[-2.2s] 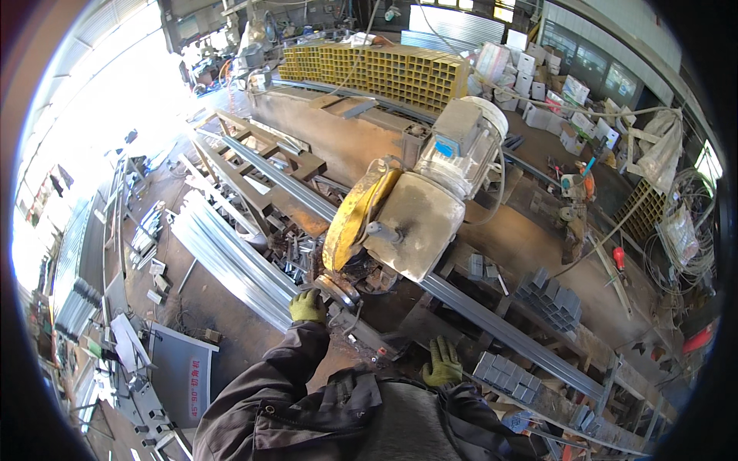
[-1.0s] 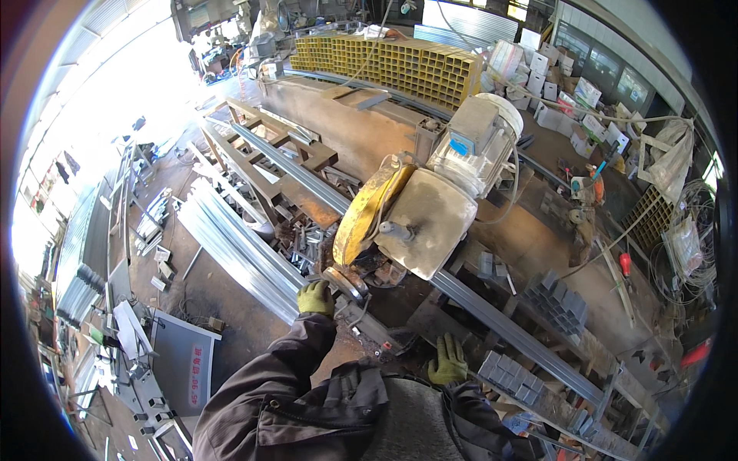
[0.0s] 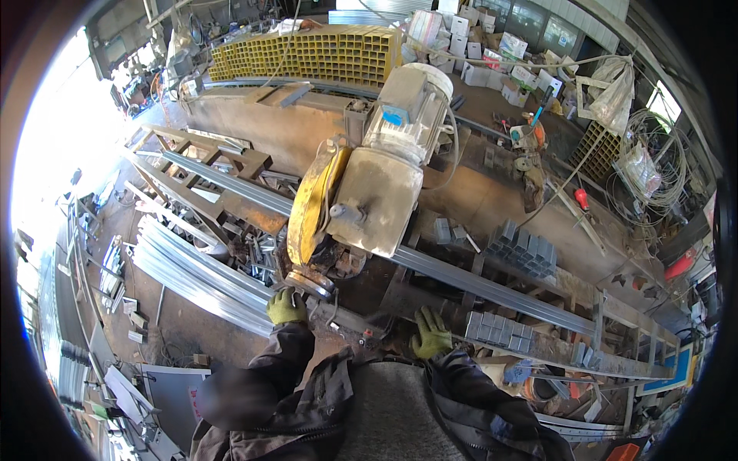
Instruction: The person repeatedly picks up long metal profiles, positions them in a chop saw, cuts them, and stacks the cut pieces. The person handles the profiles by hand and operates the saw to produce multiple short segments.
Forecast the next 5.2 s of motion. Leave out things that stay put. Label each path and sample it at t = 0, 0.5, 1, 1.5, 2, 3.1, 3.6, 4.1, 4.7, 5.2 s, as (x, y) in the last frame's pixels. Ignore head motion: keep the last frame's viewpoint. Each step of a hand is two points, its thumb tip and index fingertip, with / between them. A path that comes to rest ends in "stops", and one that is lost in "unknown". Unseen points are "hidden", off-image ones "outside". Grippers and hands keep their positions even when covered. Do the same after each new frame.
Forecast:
bundle of square steel tubes: (484, 288) (484, 288) (484, 288) (484, 288) (479, 295) (568, 382) outside outside outside outside
left hand: (297, 294)/(292, 288) (304, 304)/(292, 290) (276, 290)/(263, 288) (336, 306)/(341, 293) (434, 289)/(451, 258) (535, 344)/(559, 331) (463, 405)/(507, 405) (436, 341)/(475, 341) outside outside
right hand: (415, 337)/(418, 311) (416, 337)/(420, 311) (413, 335)/(419, 311) (412, 347)/(416, 330) (453, 399)/(454, 395) (546, 395)/(550, 387) outside/(498, 453) outside outside outside

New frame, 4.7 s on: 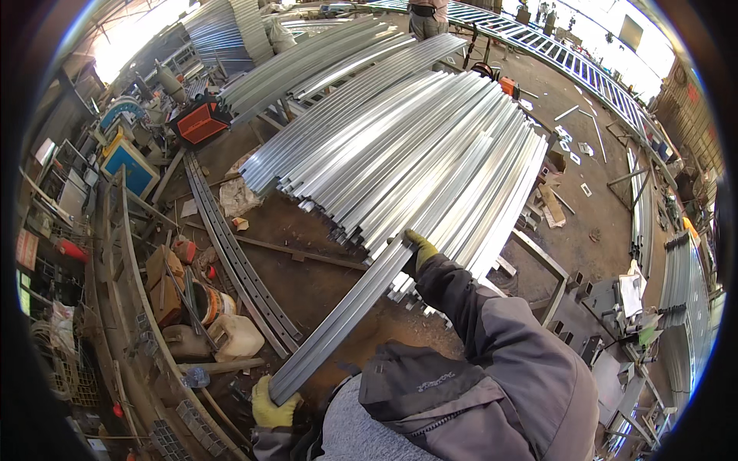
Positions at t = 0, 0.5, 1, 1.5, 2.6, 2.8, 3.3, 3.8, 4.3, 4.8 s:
bundle of square steel tubes: (399, 251) (445, 195) (426, 181) hidden hidden hidden hidden hidden hidden hidden
left hand: (298, 398)/(269, 379) (390, 276)/(365, 251) (306, 422)/(295, 417) outside outside outside outside outside (214, 446)/(204, 450) (224, 453)/(204, 451)
right hand: (407, 231)/(398, 235) (425, 239)/(423, 240) (355, 306)/(349, 300) (287, 385)/(282, 381) (284, 451)/(277, 439) (280, 446)/(280, 437) (270, 447)/(269, 444) (249, 420)/(250, 414) (224, 379)/(225, 373) (191, 379)/(177, 373)

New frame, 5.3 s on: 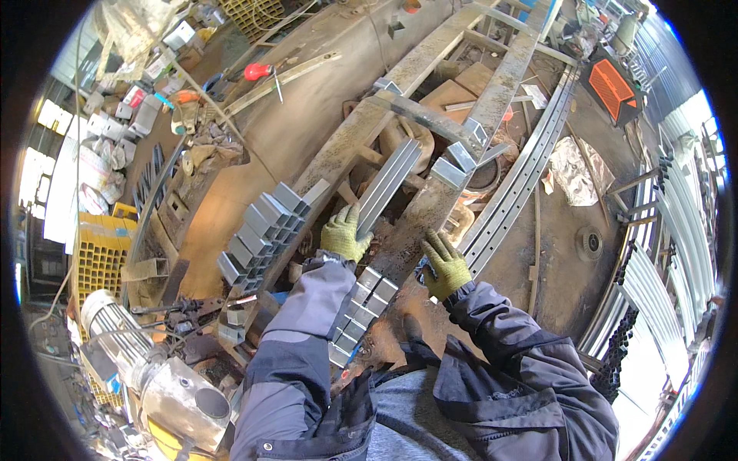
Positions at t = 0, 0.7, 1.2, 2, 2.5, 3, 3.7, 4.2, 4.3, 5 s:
bundle of square steel tubes: (311, 277) (338, 244) (308, 296) (276, 343) (270, 347) (276, 333) (285, 311) stops
left hand: (368, 237)/(355, 202) (356, 251)/(337, 209) (306, 346)/(269, 336) (303, 459)/outside (307, 459)/(310, 450) (313, 449)/(306, 446) (302, 450)/(302, 451) (304, 449)/(296, 445) stops
right hand: (429, 269)/(424, 242) (431, 272)/(423, 244) (434, 270)/(426, 239) (350, 332)/(330, 314) (284, 365)/(259, 342) (290, 360)/(261, 340) (306, 372)/(283, 356) (314, 377)/(294, 362) stops

